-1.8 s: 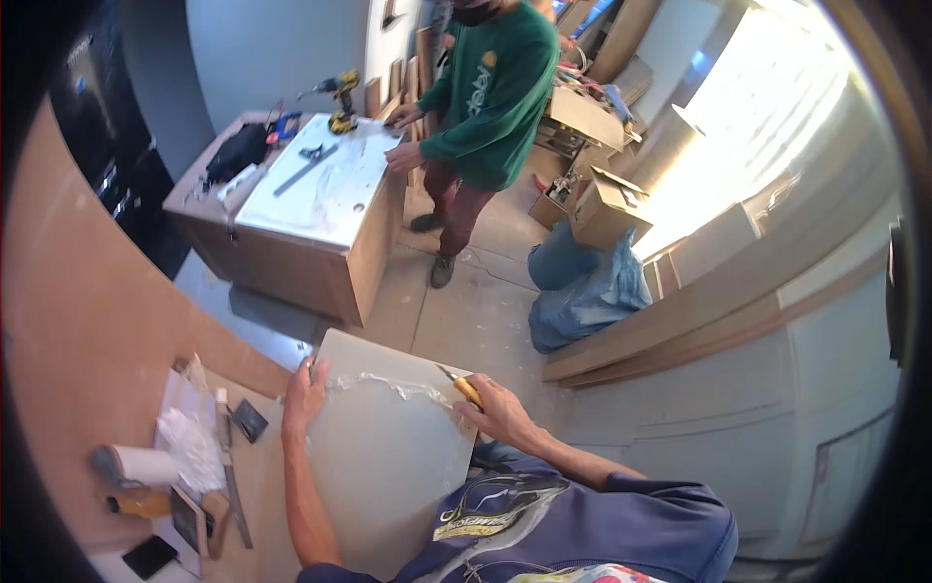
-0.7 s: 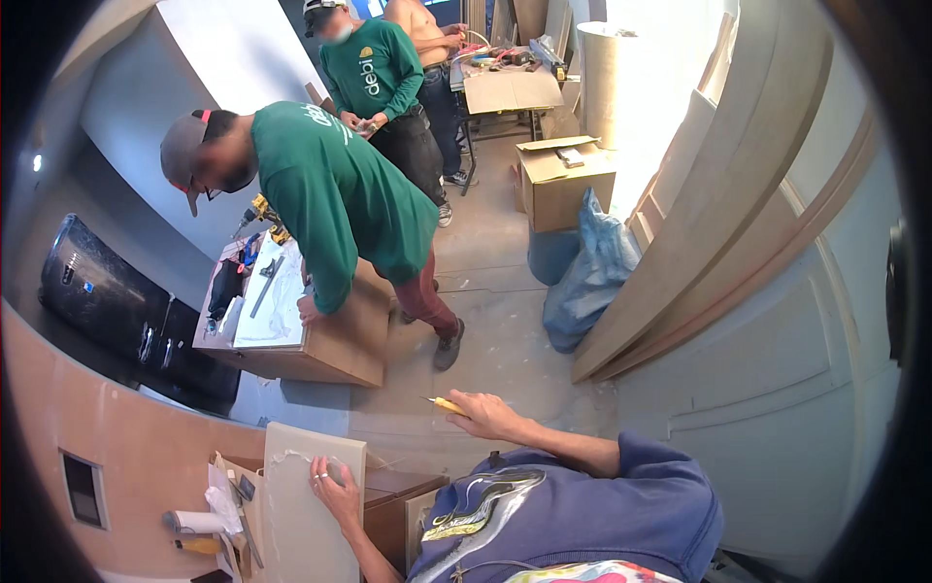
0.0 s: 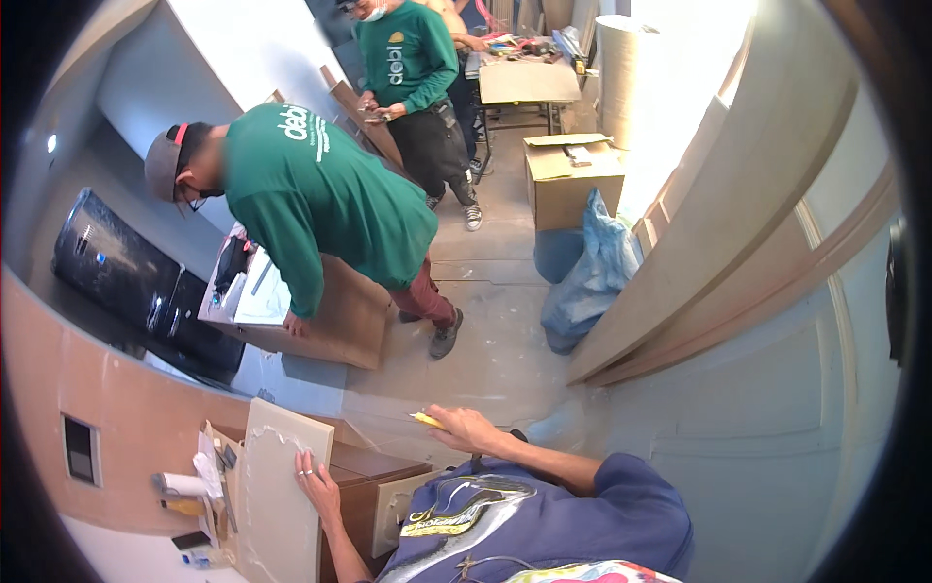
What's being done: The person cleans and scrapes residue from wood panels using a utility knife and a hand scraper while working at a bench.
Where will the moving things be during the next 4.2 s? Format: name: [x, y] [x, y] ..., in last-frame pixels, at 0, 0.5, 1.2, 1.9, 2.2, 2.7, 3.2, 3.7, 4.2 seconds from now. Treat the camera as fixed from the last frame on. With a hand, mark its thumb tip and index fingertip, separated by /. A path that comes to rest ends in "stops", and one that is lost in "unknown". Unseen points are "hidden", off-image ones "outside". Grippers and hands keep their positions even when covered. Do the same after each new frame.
large pale laminated wood panel: [284, 493] [279, 493] [293, 506] [287, 509] [287, 511] [287, 511] [292, 501] [304, 493] [312, 505]
yellow utility knife: [428, 420] [414, 444] [401, 448] [299, 472] [233, 510] [229, 546] [224, 511] stops
left hand: [320, 468]/[303, 453] [331, 472]/[320, 454] [350, 489]/[331, 472] [330, 538]/[306, 534] [316, 569]/[302, 569] [316, 569]/[304, 567] [318, 576]/[309, 574] [314, 582]/[307, 577] outside
right hand: [430, 434]/[429, 415] [418, 457]/[410, 439] [403, 461]/[397, 447] [306, 487]/[292, 472] [241, 508]/[219, 508] [231, 541]/[222, 546] [313, 400]/[300, 387] [347, 374]/[339, 362] [362, 417]/[336, 389]

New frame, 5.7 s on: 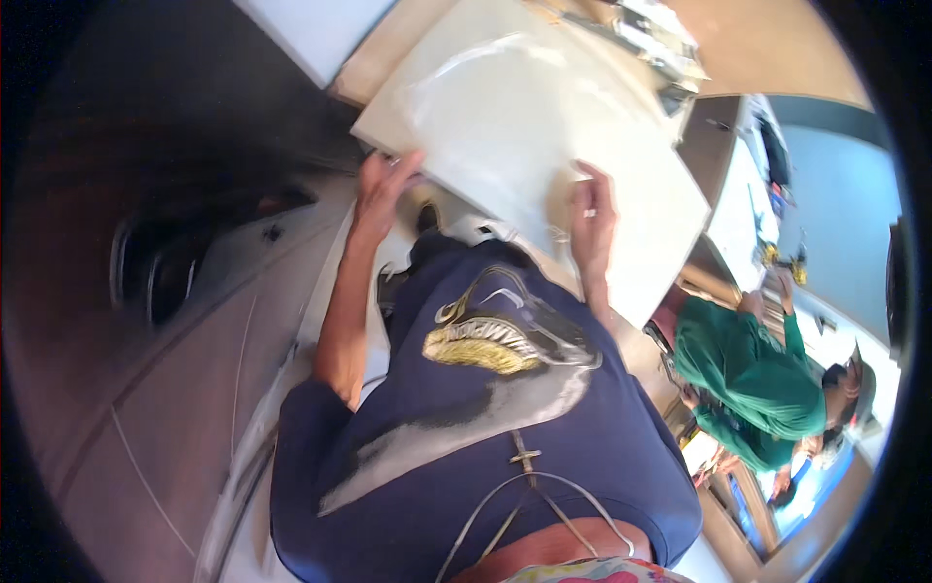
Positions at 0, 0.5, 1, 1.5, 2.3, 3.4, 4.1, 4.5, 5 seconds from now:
large pale laminated wood panel: [532, 146] [550, 140] [553, 142] [557, 147] [551, 145] [519, 145] [516, 133] [542, 132] [542, 132]
flat steel scraper with tape-wrapped grip: [640, 25] [640, 25] [640, 25] [640, 25] [640, 25] [640, 25] [551, 142] [494, 172] [481, 161]
left hand: [418, 153]/[414, 141] [414, 155]/[409, 140] [411, 153]/[406, 143] [408, 152]/[399, 139] [411, 150]/[404, 138] [404, 146]/[394, 134] [428, 159]/[418, 147] [451, 174]/[438, 167] [470, 167]/[468, 174]
right hand: [580, 185]/[580, 163] [544, 172]/[545, 150] [529, 172]/[529, 147] [534, 181]/[534, 158] [534, 176]/[533, 155] [635, 46]/[637, 23] [558, 149]/[548, 139] [502, 185]/[494, 174] [496, 182]/[493, 169]

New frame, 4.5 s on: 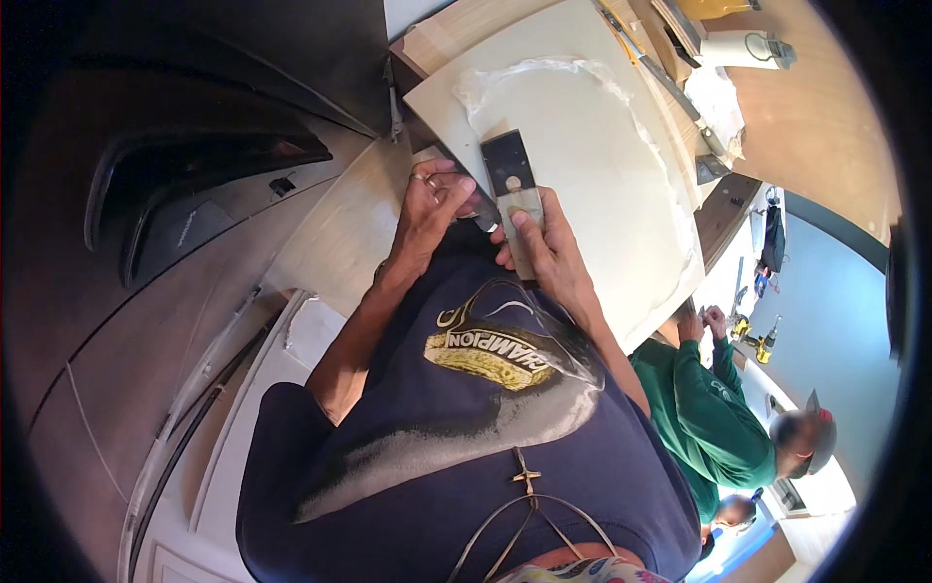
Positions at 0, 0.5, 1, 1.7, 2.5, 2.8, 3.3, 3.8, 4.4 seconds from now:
large pale laminated wood panel: [571, 160] [571, 160] [571, 160] [571, 160] [571, 160] [571, 160] [571, 160] [583, 204] [593, 223]
yellow utility knife: [623, 39] [623, 39] [623, 39] [623, 39] [603, 12] [741, 126] [662, 315] [642, 374] [639, 371]
flat steel scraper with tape-wrapped grip: [517, 197] [509, 182] [512, 175] [713, 101] [707, 102] [707, 102] [707, 102] [707, 102] hidden
small grey sandpaper piece: hidden hidden hidden [530, 112] [470, 79] [471, 73] [486, 74] hidden hidden
left hand: [467, 181]/[453, 167] [490, 179]/[483, 185] [489, 185]/[494, 194] [556, 109]/[556, 105] [499, 73]/[494, 76] [498, 69]/[494, 73] [512, 78]/[503, 76] [520, 80]/[513, 78] [611, 138]/[614, 129]
right hand: [519, 211]/[513, 195] [516, 208]/[515, 191] [520, 211]/[523, 201] [709, 101]/[706, 104] outside [652, 81]/[655, 83] [616, 292]/[618, 286] [622, 365]/[621, 367] [625, 353]/[613, 348]

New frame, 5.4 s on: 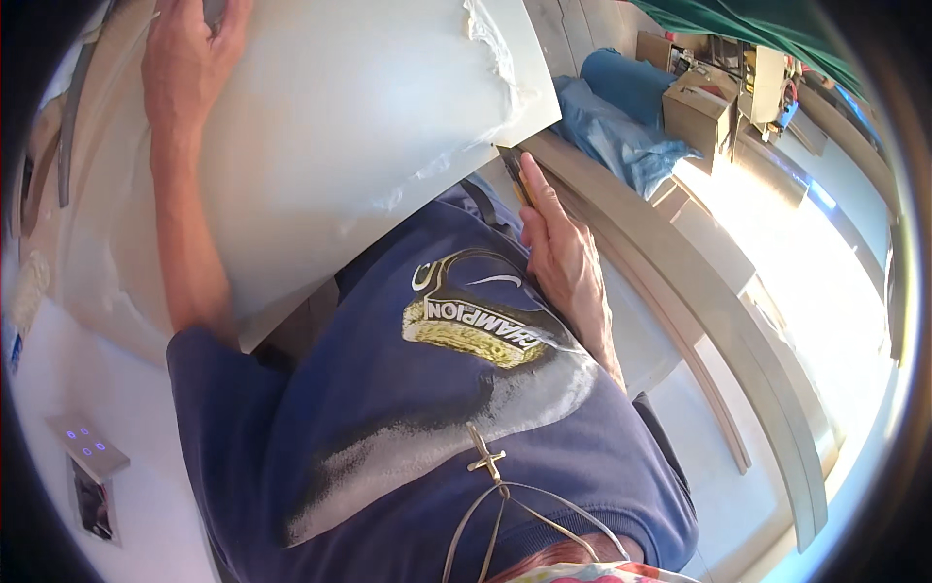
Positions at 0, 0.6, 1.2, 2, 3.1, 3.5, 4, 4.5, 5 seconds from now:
large pale laminated wood panel: [335, 124] [383, 141] [394, 167] [402, 169] [401, 181] [396, 176] [385, 171] [369, 144] [352, 141]
yellow utility knife: [520, 178] [541, 210] [547, 228] [553, 237] [555, 241] [552, 245] [546, 227] [595, 197] [164, 177]
small grey sandpaper piece: [214, 15] [262, 42] [274, 59] [276, 70] [272, 82] [263, 92] [276, 73] [301, 34] [298, 22]
left hand: outside [296, 12]/outside [315, 37]/[300, 13] [317, 45]/[308, 19] [313, 53]/[297, 27] [304, 63]/[289, 38] [314, 46]/[300, 19] [332, 15]/outside [364, 18]/outside
right hand: [528, 216]/[532, 158] [546, 238]/[545, 191] [545, 256]/[555, 217] [554, 276]/[571, 224] [559, 273]/[568, 232] [555, 275]/[562, 234] [543, 264]/[557, 217] [586, 228]/[595, 188] [329, 52]/[269, 7]

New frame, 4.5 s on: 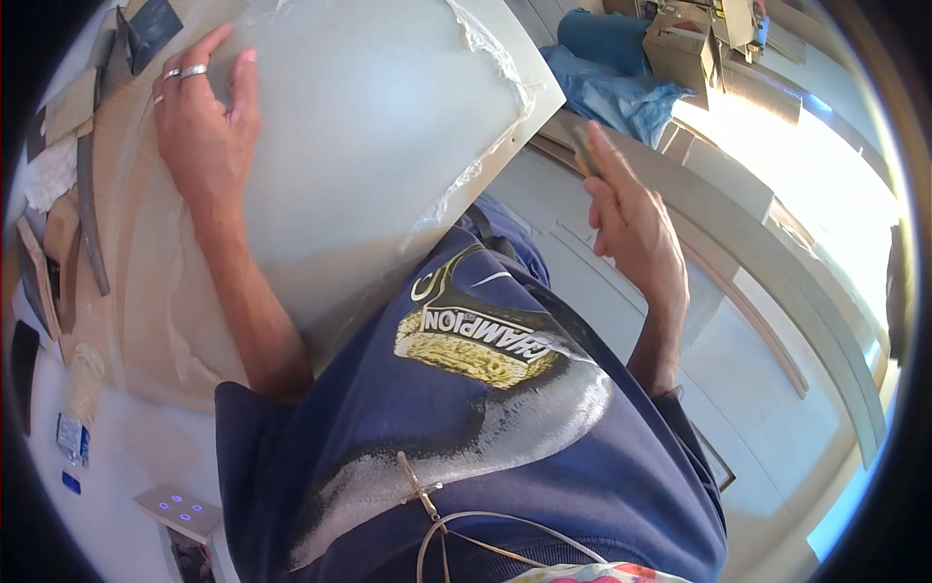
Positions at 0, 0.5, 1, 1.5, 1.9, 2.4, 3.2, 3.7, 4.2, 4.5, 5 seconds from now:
large pale laminated wood panel: [342, 160] [333, 156] [315, 133] [297, 124] [229, 131] [145, 149] [124, 168] [121, 168] [124, 161] [128, 160] [136, 143]
yellow utility knife: [587, 157] [215, 76] [127, 204] [47, 243] stops
small grey sandpaper piece: [223, 82] [218, 70] [213, 59] [209, 50] [172, 93] hidden hidden hidden hidden hidden [234, 130]
left hand: [246, 51]/[228, 29] [291, 40]/[268, 25] [273, 20]/[254, 0] [233, 28]/[217, 15] [185, 72]/[172, 57] [290, 125]/[278, 118] [241, 142]/[234, 142] [222, 150]/[214, 144] [200, 143]/[190, 143] [205, 135]/[195, 133] [242, 114]/[229, 112]
right hand: [588, 193]/[588, 146] [242, 93]/[160, 80] [119, 186]/[100, 212] [648, 87]/[648, 70] [508, 87]/[514, 54] [482, 88]/[480, 60] [465, 91]/[460, 67] [467, 101]/[462, 78] [477, 105]/[472, 84] [459, 85]/[449, 62] [429, 99]/[411, 77]

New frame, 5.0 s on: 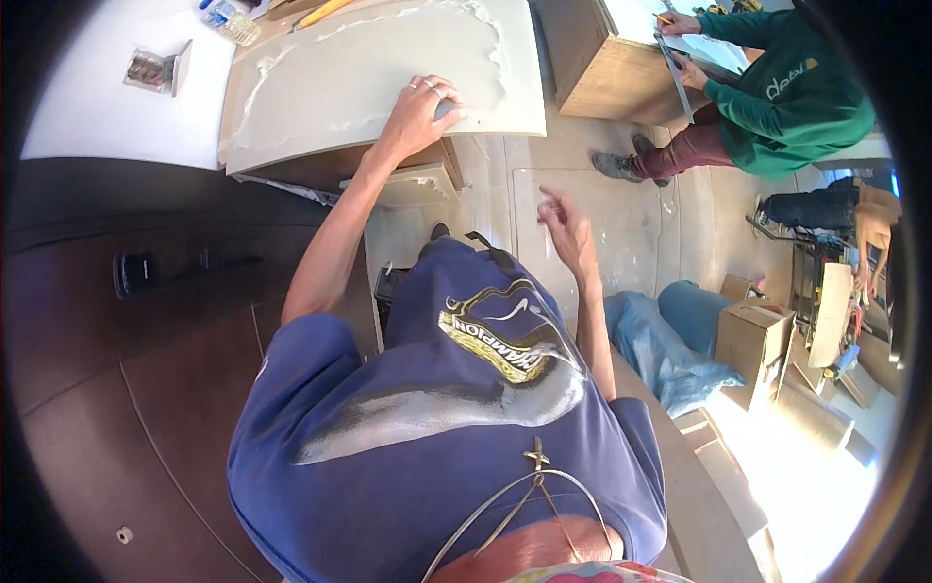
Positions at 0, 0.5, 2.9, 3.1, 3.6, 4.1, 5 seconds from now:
large pale laminated wood panel: [382, 76] [423, 78] [410, 92] stops
flat steel scraper with tape-wrapped grip: outside outside outside outside outside outside [526, 3]
small grey sandpaper piece: [444, 109] hidden hidden hidden [279, 207] [270, 208] [321, 155]
left hand: [456, 107]/[452, 99] [547, 126]/[540, 120] unknown
right hand: [543, 209]/[544, 189] [593, 139]/[592, 124] unknown

